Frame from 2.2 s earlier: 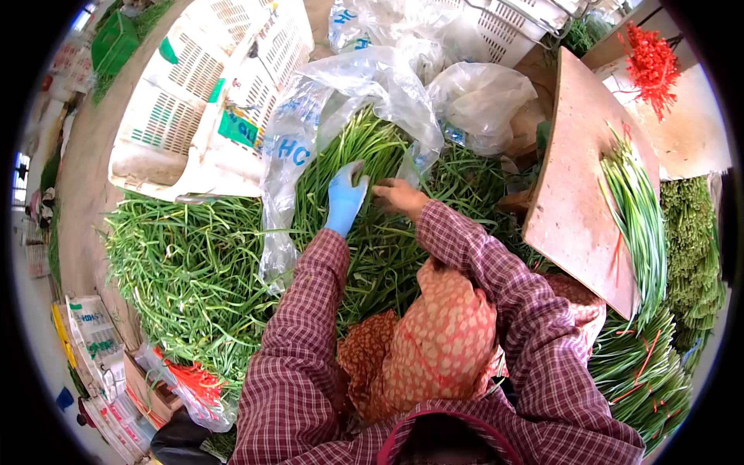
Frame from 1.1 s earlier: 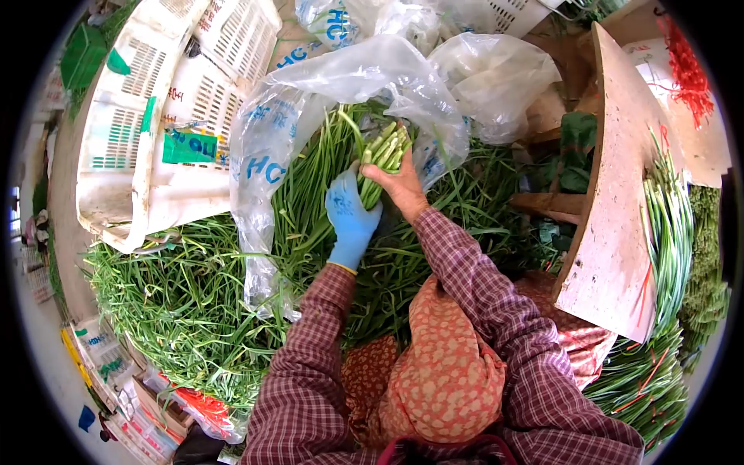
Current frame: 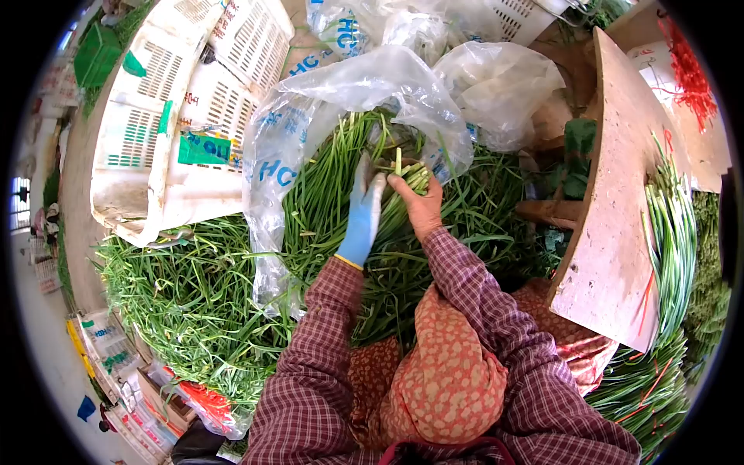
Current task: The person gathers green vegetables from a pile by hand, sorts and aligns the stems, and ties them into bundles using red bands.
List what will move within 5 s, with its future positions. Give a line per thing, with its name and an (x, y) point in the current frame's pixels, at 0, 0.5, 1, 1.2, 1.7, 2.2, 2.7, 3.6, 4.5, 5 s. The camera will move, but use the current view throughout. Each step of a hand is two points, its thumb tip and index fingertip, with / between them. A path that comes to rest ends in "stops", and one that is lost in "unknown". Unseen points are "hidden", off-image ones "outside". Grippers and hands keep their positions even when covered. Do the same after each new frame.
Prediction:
bunch of green garlic chives: (391, 209) hidden outside outside (395, 417) outside (339, 433) (236, 429) outside outside
left hand: (378, 173)/(366, 156) (308, 236)/(304, 226) unknown

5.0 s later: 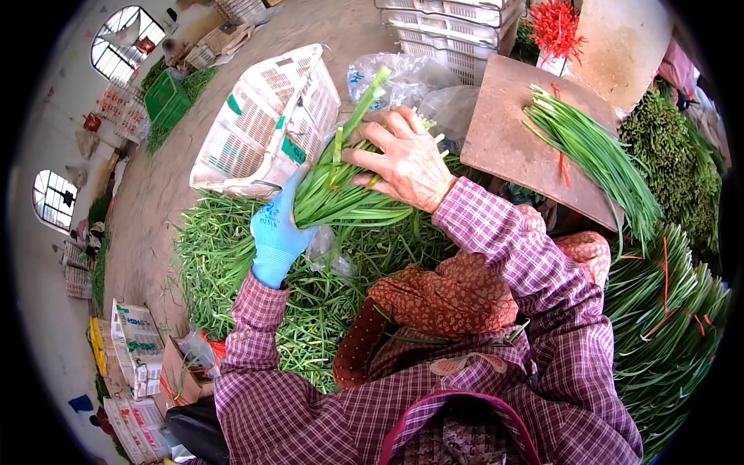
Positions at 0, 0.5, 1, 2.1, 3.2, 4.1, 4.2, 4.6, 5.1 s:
bunch of green garlic chives: (320, 200) (324, 202) (310, 197) (297, 205) (278, 224) (263, 231) (268, 231) (273, 231) (283, 229)
left hand: (321, 214)/(304, 166) (331, 220)/(309, 161) (294, 225)/(276, 185) (275, 229)/(268, 189) (240, 254)/(252, 207) (229, 261)/(238, 214) (232, 257)/(244, 212) (238, 254)/(251, 210) (241, 253)/(257, 212)
right hand: (359, 182)/(350, 156) (353, 166)/(358, 147) (440, 73)/(431, 82) (374, 178)/(387, 163) (371, 163)/(368, 139) (481, 182)/(485, 174) (419, 186)/(428, 168) (413, 193)/(404, 191) (385, 150)/(380, 158)

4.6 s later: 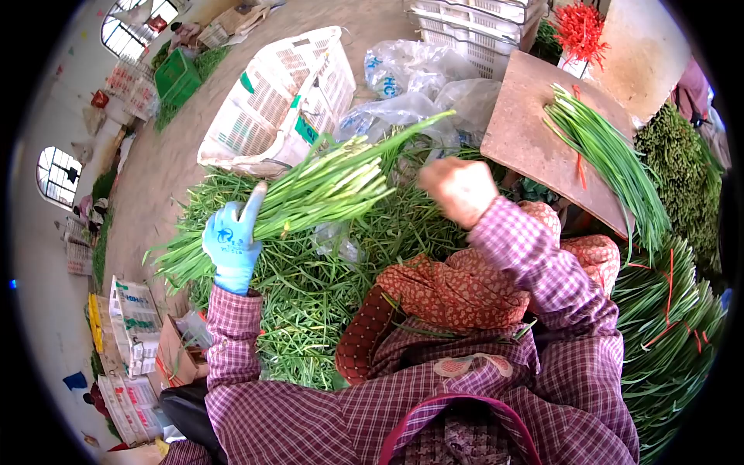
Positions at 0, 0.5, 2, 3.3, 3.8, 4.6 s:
bunch of green garlic chives: (285, 209) (296, 208) (299, 211) (276, 211) (291, 204) (302, 197)
left hand: (246, 232)/(264, 186) (250, 232)/(270, 188) (264, 224)/(289, 185) (251, 230)/(261, 184) (268, 221)/(283, 174) (286, 210)/(297, 161)
right hand: (434, 180)/(425, 177) (412, 132)/(405, 141) (392, 138)/(394, 130) (487, 172)/(490, 157) (357, 190)/(363, 178) (332, 194)/(356, 178)

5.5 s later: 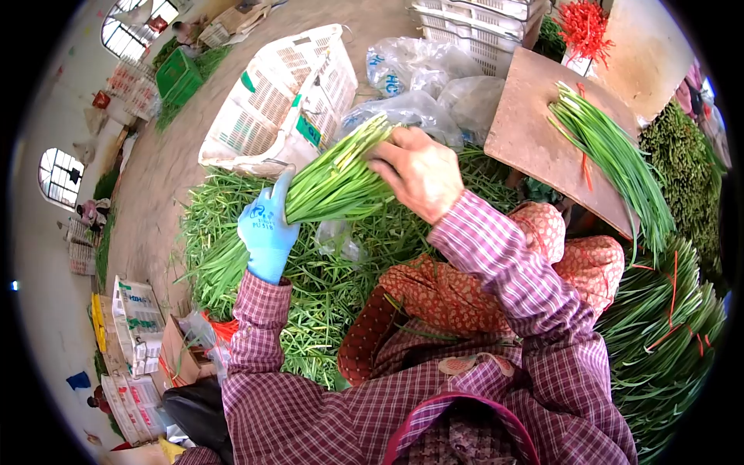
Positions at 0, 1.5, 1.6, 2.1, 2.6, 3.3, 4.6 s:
bunch of green garlic chives: (308, 200) (307, 198) (303, 197) (311, 225) (335, 221) (337, 233) (389, 224)
left hand: (293, 215)/(290, 168) (292, 217)/(279, 180) (296, 217)/(276, 183) (308, 241)/(321, 240) (331, 253)/(343, 248) (333, 271)/(346, 262) (272, 162)/(333, 122)
right hand: (375, 168)/(375, 156) (423, 145)/(423, 135) (425, 140)/(424, 130) (439, 167)/(442, 151) (399, 151)/(406, 130) (443, 114)/(447, 116) (393, 255)/(379, 189)

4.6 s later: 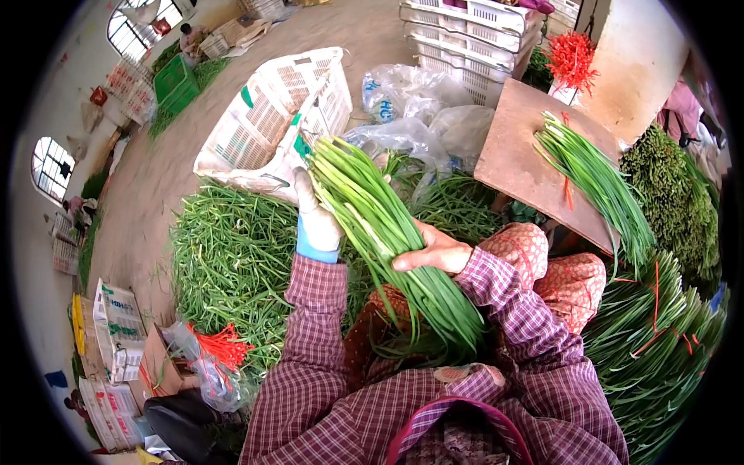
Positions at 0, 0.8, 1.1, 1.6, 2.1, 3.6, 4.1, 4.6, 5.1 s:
bunch of green garlic chives: (389, 238) (404, 241) (407, 245) (405, 244) (403, 248) (410, 245) (418, 240) (388, 189) (452, 222)
left hand: (285, 173)/(341, 141) (343, 166)/(362, 149) (354, 169)/(372, 166) (357, 157)/(368, 152) (359, 171)/(371, 141) (369, 181)/(372, 165) (392, 175)/(395, 160) (329, 116)/(342, 110) (253, 144)/(277, 140)
right hand: (392, 267)/(379, 207) (410, 182)/(414, 169) (439, 117)/(452, 108) (372, 250)/(411, 175) (393, 217)/(384, 210) (412, 190)/(409, 201) (387, 153)/(391, 134) (373, 222)/(394, 138) (449, 240)/(424, 209)

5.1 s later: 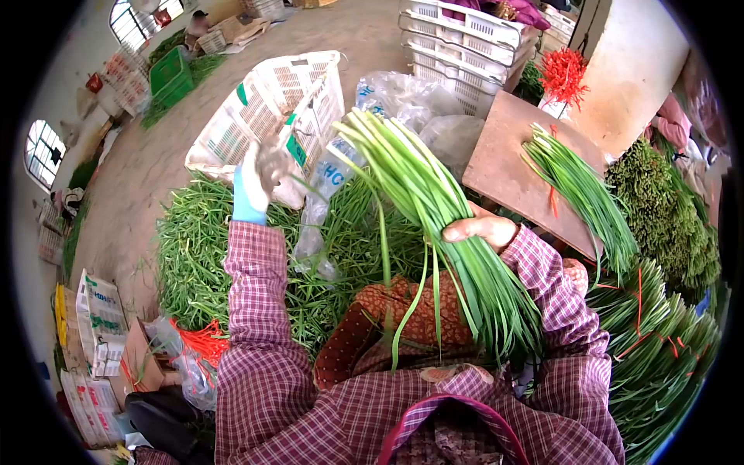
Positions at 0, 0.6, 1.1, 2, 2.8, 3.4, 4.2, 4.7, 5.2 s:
bunch of green garlic chives: (444, 221) (398, 257) (408, 263) (398, 258) (306, 122) (317, 135) (339, 136) (335, 162) (333, 171)
left hand: (253, 138)/(276, 136) (370, 191)/(387, 155) (390, 212)/(393, 176) (343, 160)/(351, 149) (238, 39)/(239, 41) (210, 59)/(218, 61) (237, 58)/(239, 59) (310, 78)/(299, 69) (300, 93)/(294, 86)
right hand: (441, 237)/(417, 209) (397, 274)/(388, 240) (354, 193)/(352, 180) (440, 133)/(449, 131) (330, 195)/(318, 141) (463, 194)/(460, 184) (372, 192)/(378, 186) (425, 196)/(430, 185) (482, 188)/(486, 187)

